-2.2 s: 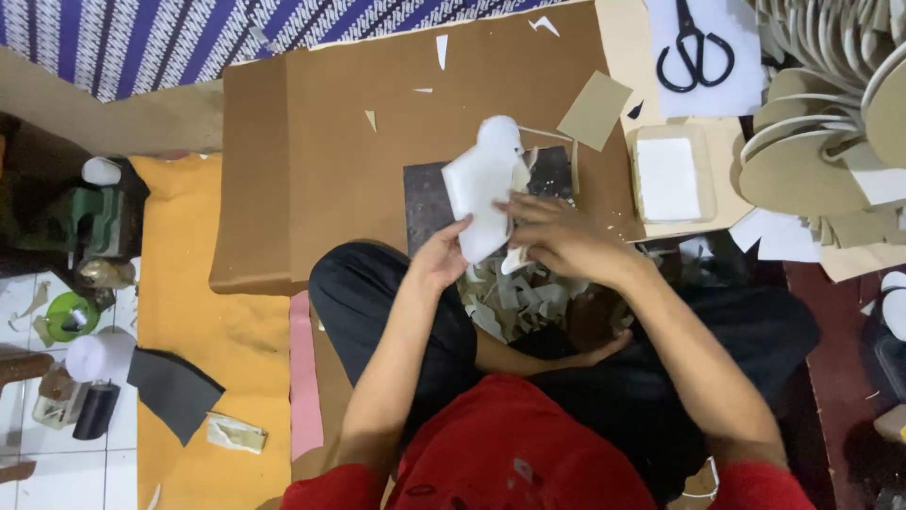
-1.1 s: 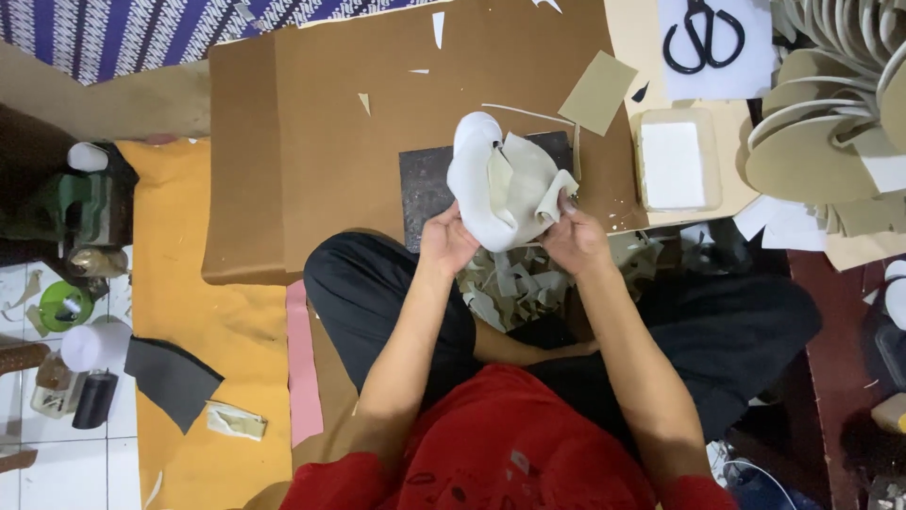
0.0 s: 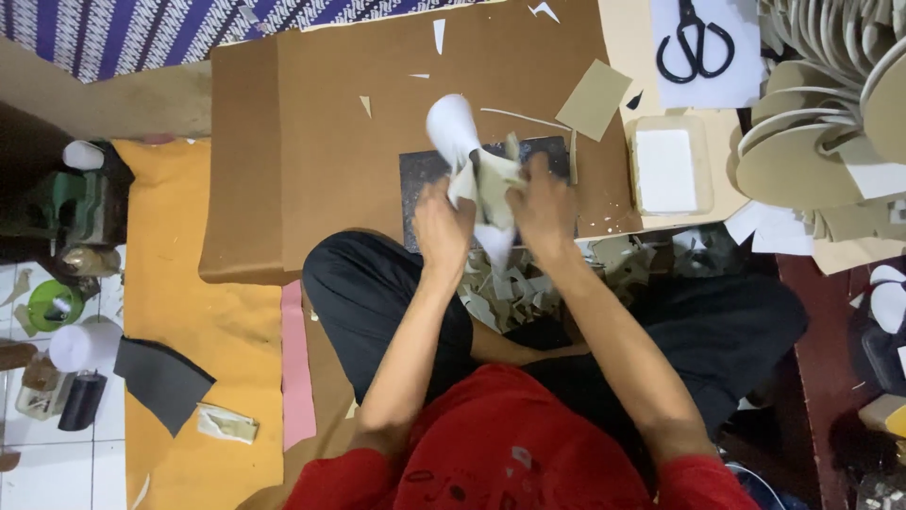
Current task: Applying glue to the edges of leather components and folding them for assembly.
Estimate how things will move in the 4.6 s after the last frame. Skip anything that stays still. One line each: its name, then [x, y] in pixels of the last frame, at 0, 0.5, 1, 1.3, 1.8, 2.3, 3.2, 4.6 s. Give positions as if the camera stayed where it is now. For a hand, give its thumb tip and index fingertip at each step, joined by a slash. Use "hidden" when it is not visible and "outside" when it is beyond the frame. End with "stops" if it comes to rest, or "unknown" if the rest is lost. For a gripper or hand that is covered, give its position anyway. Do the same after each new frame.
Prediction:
white shoe upper with cream lining: [476, 177] [479, 172] [483, 170] [478, 164] [317, 80] [229, 89] [206, 85] [238, 83]
small folded cream glue applicator pad: [515, 167] [545, 172] [540, 214] [541, 202] [490, 200] [508, 219] [518, 225] [530, 226]
left hand: [462, 201]/[452, 182] [458, 186]/[423, 188] [458, 198]/[483, 226] [431, 174]/[451, 176] [309, 95]/[321, 85] [224, 127]/[197, 128] [227, 126]/[195, 125] [269, 110]/[260, 124]
right hand: [514, 191]/[525, 177] [539, 162]/[558, 157] [541, 192]/[527, 211] [541, 185]/[535, 195] [490, 190]/[484, 188] [507, 214]/[496, 203] [516, 218]/[507, 210] [529, 219]/[515, 211]

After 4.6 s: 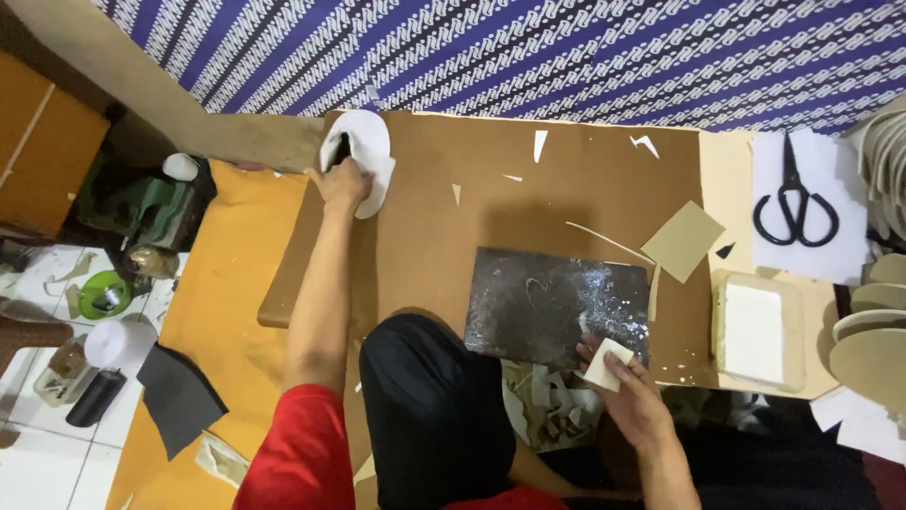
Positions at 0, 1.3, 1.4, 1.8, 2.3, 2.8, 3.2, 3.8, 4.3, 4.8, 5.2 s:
small folded cream glue applicator pad: [609, 364] [626, 361] [629, 359] [637, 354] [648, 347] [730, 364] [754, 330] [614, 337] [611, 330] [622, 317] [594, 331]
white and tan shoe upper with cream lining: hidden outside outside outside outside [755, 226] [662, 325] [592, 298] [587, 290] [564, 293] [548, 293]
left hand: [369, 172]/[357, 182] outside outside outside outside [766, 170]/[790, 158] [667, 285]/[684, 269] [602, 288]/[545, 280] [592, 270]/[566, 258] [551, 268]/[474, 239] [543, 288]/[558, 276]
right hand: [610, 359]/[594, 341] [626, 347]/[636, 342] [637, 361]/[645, 361] [684, 372]/[686, 367] [657, 339]/[656, 339] [751, 376]/[775, 370] [788, 333]/[740, 297] [611, 335]/[634, 316] [599, 330]/[619, 321] [612, 319]/[616, 303] [583, 331]/[594, 314]

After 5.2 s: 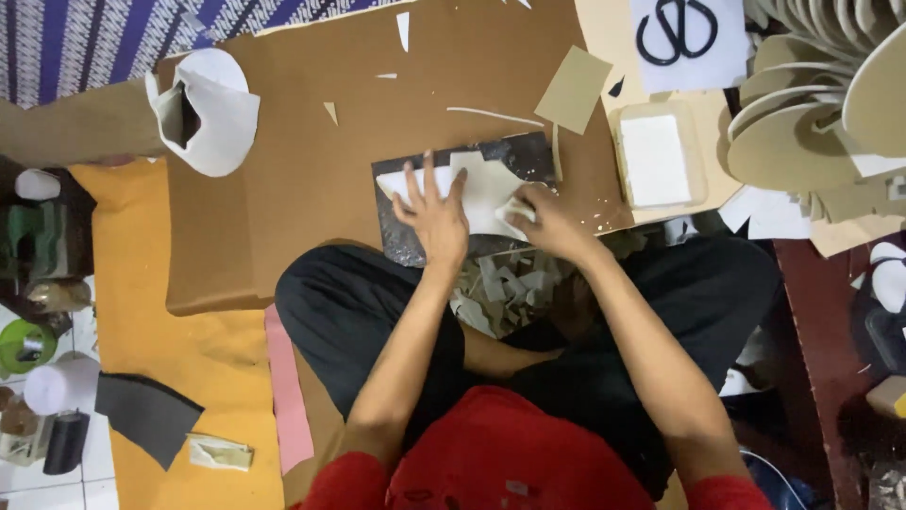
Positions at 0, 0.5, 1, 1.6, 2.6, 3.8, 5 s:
small folded cream glue applicator pad: [517, 215] [516, 223] [537, 206] [535, 198] [533, 210] [644, 142] [455, 139]
left hand: [455, 190]/[466, 174] [481, 203]/[474, 164] [476, 182]/[458, 145] [455, 176]/[439, 169] [475, 218]/[483, 210] [516, 255]/[500, 216] [517, 268]/[500, 227]
right hand: [506, 219]/[513, 200] [505, 222]/[508, 197] [529, 199]/[543, 192] [529, 198]/[539, 186] [523, 205]/[536, 198] [652, 145]/[664, 136] [464, 141]/[465, 142]

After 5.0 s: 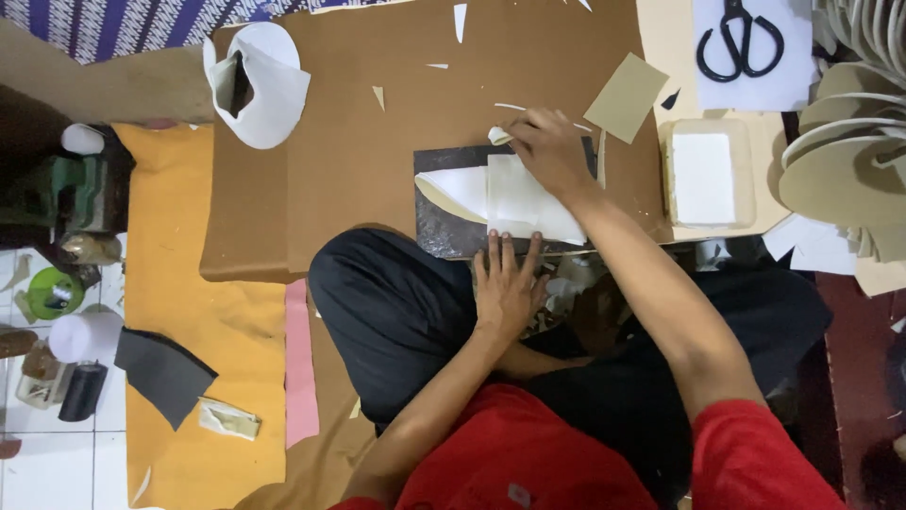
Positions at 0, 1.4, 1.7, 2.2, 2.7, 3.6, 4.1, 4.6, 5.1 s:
small folded cream glue applicator pad: [501, 136] [550, 223] [558, 173] [579, 174] [577, 209] [514, 164] [500, 215] [512, 252] [549, 255]
left hand: [548, 275]/[536, 231] [550, 292]/[542, 231] [552, 295]/[546, 231] [544, 294]/[545, 230] [540, 293]/[544, 232] [522, 286]/[521, 251] [511, 151]/[509, 155] [497, 174]/[518, 169] [524, 205]/[516, 159]
right hand: [510, 139]/[511, 140] [551, 217]/[554, 222] [569, 167]/[572, 171] [587, 183]/[588, 180] [585, 212]/[584, 211] [519, 171]/[523, 170] [511, 220]/[503, 218] [530, 251]/[513, 248] [564, 249]/[554, 256]

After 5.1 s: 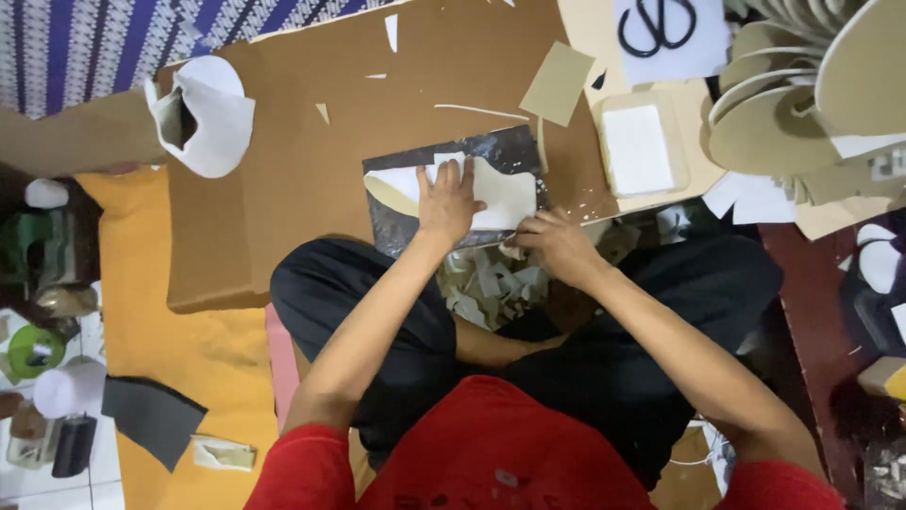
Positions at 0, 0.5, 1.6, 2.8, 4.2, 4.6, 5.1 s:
small folded cream glue applicator pad: [511, 248] [534, 247] [524, 200] [498, 220] [486, 207] [495, 214] [539, 182]
white and tan shoe upper with cream lining: [456, 191] [456, 191] [449, 204] [458, 201] [460, 200] [461, 201] [465, 216]
left hand: [483, 203]/[468, 161] [497, 221]/[504, 196] [502, 236]/[489, 227] [450, 218]/[428, 232] [455, 226]/[446, 198] [439, 222]/[438, 192] [431, 228]/[439, 199]
right hand: [524, 240]/[516, 248] [554, 239]/[541, 246] [524, 198]/[524, 189] [498, 224]/[496, 209] [501, 201]/[502, 198] [503, 221]/[505, 216] [556, 179]/[551, 182]

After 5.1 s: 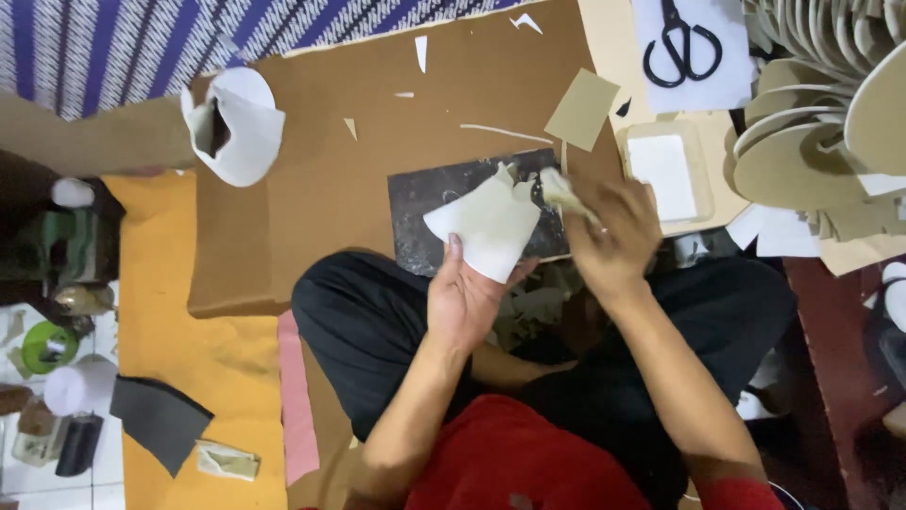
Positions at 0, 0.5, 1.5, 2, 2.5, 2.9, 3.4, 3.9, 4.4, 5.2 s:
small folded cream glue applicator pad: [563, 194] [560, 199] [531, 225] [627, 170] [655, 149] [645, 164] [479, 193] [472, 215] [518, 218] [476, 151]
left hand: [451, 235]/[459, 207] [449, 229]/[480, 204] [495, 197]/[459, 165] [483, 209]/[470, 152] [513, 226]/[504, 187] [484, 226]/[489, 204] [487, 237]/[466, 198] [479, 246]/[461, 199] [481, 244]/[464, 197] [475, 250]/[470, 204]
right hand: [580, 192]/[575, 195] [555, 208]/[547, 188] [527, 226]/[529, 215] [627, 171]/[645, 160] [659, 163]/[667, 155] [643, 180]/[656, 175] [477, 198]/[486, 192] [479, 215]/[484, 213] [516, 221]/[522, 214] [478, 157]/[483, 142]

